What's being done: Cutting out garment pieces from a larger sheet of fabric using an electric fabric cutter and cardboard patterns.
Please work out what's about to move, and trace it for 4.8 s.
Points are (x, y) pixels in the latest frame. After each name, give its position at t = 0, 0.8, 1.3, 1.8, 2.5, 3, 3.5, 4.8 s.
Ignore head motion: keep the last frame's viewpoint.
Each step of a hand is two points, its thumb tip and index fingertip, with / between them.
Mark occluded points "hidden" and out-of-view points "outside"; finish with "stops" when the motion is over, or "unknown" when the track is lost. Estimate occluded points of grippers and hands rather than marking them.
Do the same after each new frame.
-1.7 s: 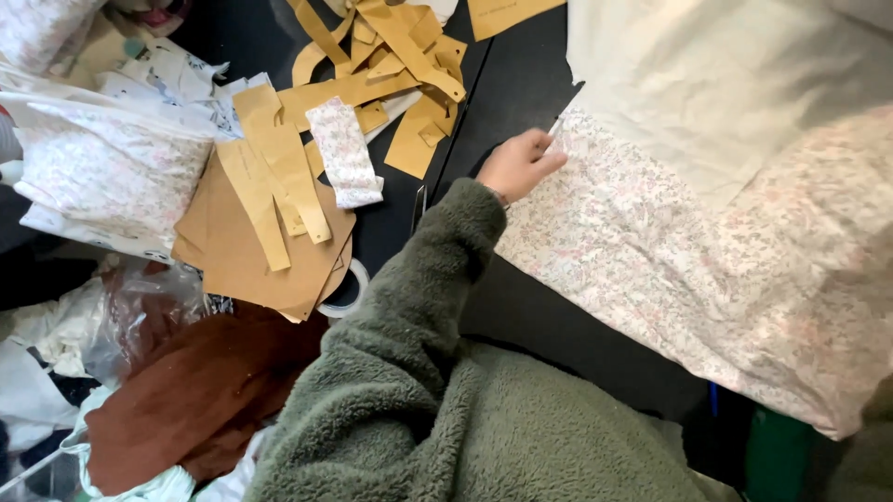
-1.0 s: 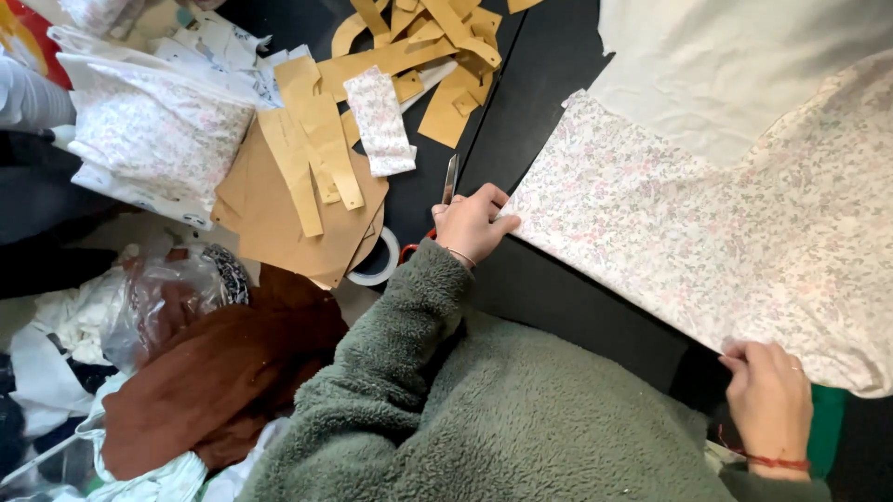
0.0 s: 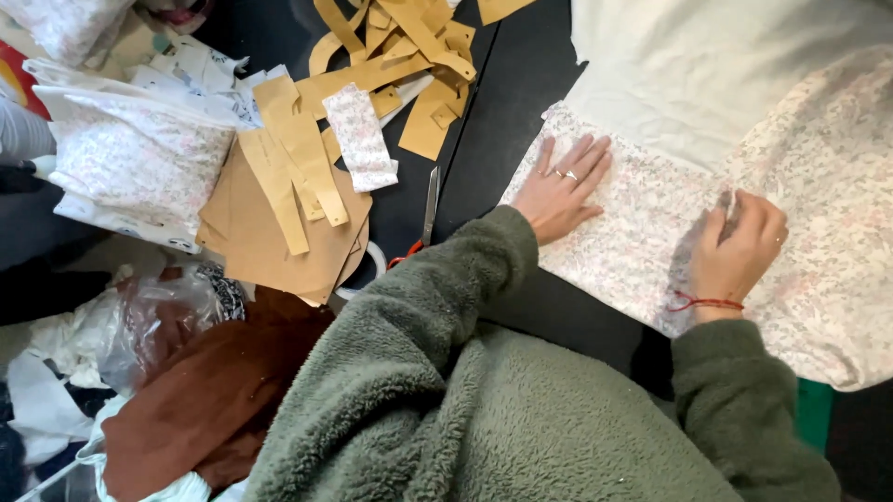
floral fabric sheet: (726, 230) (739, 250) (633, 138) stops
blue and white pen: hidden hidden (741, 363) (699, 317) (612, 223) (642, 219) (634, 217) (694, 239)
large brown cardboard pattern: hidden hidden hidden hidden hidden hidden (361, 200) (628, 142)
large brown cardboard pattern: (276, 230) (276, 230) (276, 230) (276, 230) (206, 153) (281, 135) (302, 149) (302, 149)
left hand: (605, 215)/(611, 155) (669, 315)/(695, 255) (552, 251)/(529, 196) (370, 222)/(359, 219) (222, 213)/(221, 217) (319, 194)/(316, 192) (342, 209)/(328, 202) (521, 199)/(519, 183)
right hand: (715, 217)/(734, 199) (698, 379)/(730, 382) (733, 377)/(750, 380) (744, 252)/(739, 257) (604, 205)/(598, 211) (628, 200)/(620, 208) (618, 200)/(613, 206) (666, 218)/(700, 196)

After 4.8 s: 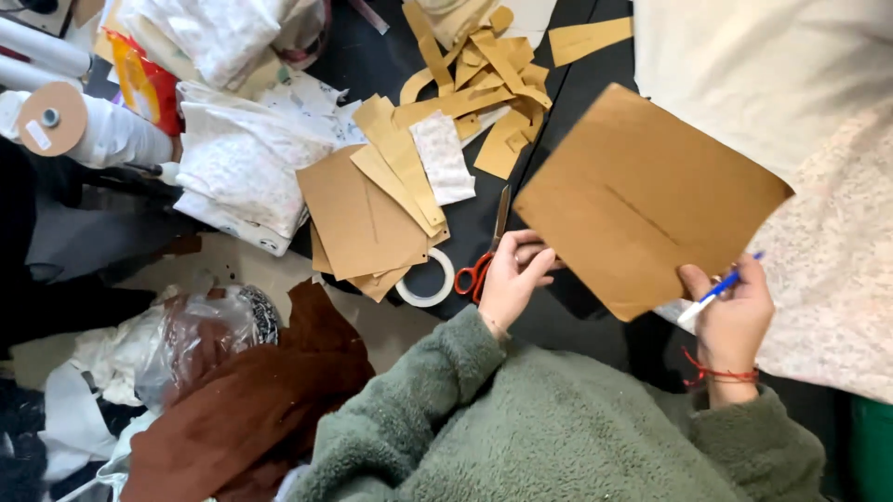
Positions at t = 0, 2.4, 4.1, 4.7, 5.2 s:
blue and white pen: (719, 290) (793, 273) hidden (740, 307) (732, 312)
large brown cardboard pattern: (649, 202) (670, 205) hidden (676, 228) (670, 235)
left hand: (546, 253)/(541, 237) (595, 165)/(588, 154) (704, 231)/(710, 169) (565, 224)/(579, 200) (575, 231)/(587, 203)
right hand: (684, 270)/(715, 249) (782, 262)/(806, 268) unknown

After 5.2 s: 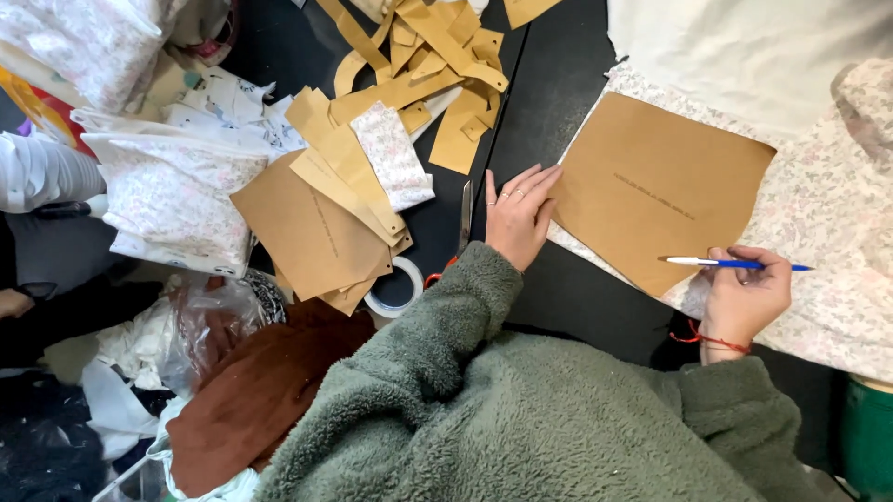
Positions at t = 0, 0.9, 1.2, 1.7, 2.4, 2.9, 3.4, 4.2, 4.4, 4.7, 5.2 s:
blue and white pen: (737, 264) (819, 262) (784, 213) (736, 253) (667, 303) (684, 291) (591, 238) (676, 142) (653, 135) (752, 188) (748, 237)
large brown cardboard pattern: (659, 191) (623, 193) (623, 193) (623, 193) (623, 193) (623, 193) (623, 193) (623, 193) (623, 193) (623, 193) (630, 213)
left hand: (551, 203)/(559, 171) (648, 236)/(691, 191) (705, 206)/(733, 171) (690, 203)/(724, 166) (673, 242)/(703, 202) (586, 239)/(611, 211) (517, 210)/(543, 208) (578, 213)/(595, 155) (583, 230)/(603, 147) (575, 233)/(598, 152) (562, 248)/(574, 201)
right hand: (719, 250)/(744, 251) (806, 228)/(792, 217) (780, 195)/(786, 182) (739, 231)/(740, 218) (663, 289)/(675, 276) (649, 275)/(650, 257) (550, 240)/(547, 229) (637, 142)/(640, 131) (616, 135)/(618, 125) (712, 174)/(715, 175) (726, 245)/(720, 237)

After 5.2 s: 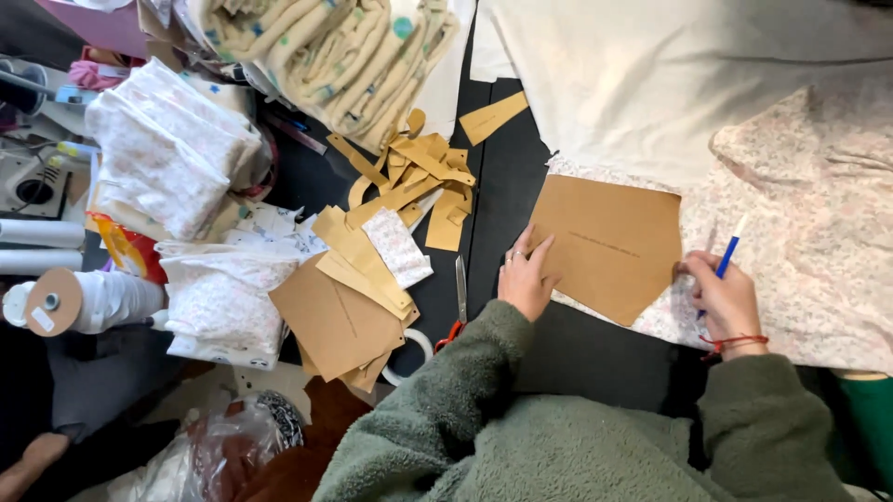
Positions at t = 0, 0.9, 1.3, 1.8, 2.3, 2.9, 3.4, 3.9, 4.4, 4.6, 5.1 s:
blue and white pen: (724, 261) outside outside outside outside (788, 416) (783, 335) stops
large brown cardboard pattern: (607, 245) (714, 480) outside outside hidden hidden hidden hidden hidden hidden hidden
green electric fabric cutter: (868, 411) (868, 411) (868, 411) (868, 411) outside outside (819, 441) (809, 391) (840, 359) (857, 347) outside
left hand: (557, 279)/(554, 236) (677, 406)/(674, 406) (697, 453)/(684, 449) outside (817, 487)/(835, 481) (715, 399)/(749, 410) (751, 347)/(772, 337) (754, 332)/(778, 322) (760, 325)/(776, 318) (763, 323)/(775, 318) (769, 317)/(783, 313)
right hand: (698, 261)/(692, 257) outside/(675, 500) outside outside outside outside (797, 423)/(805, 424) (796, 382)/(802, 388) (832, 343)/(829, 348) (847, 329)/(846, 336) (891, 301)/(892, 305)

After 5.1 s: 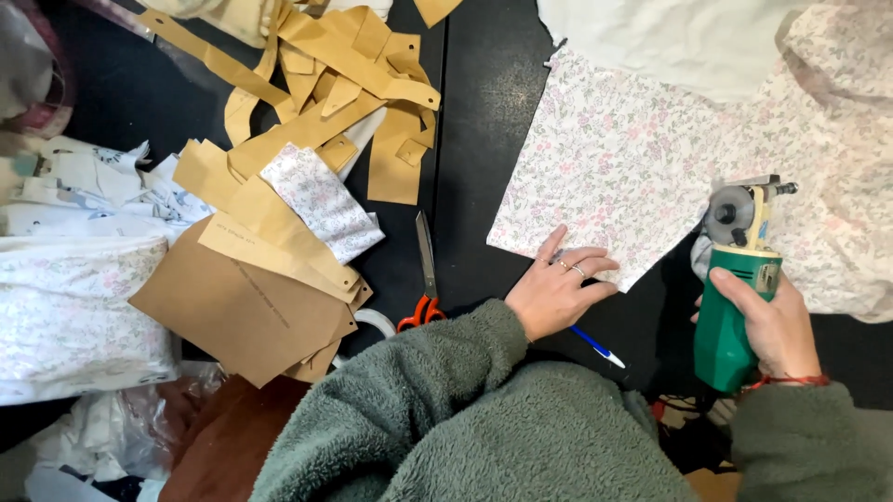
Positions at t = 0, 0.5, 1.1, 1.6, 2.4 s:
green electric fabric cutter: (737, 290) (771, 250) (775, 193) (831, 124) (790, 94)
right hand: (717, 275)/(719, 270) (742, 236)/(748, 227) (751, 180)/(753, 172) (833, 178)/(828, 124) (820, 150)/(791, 90)

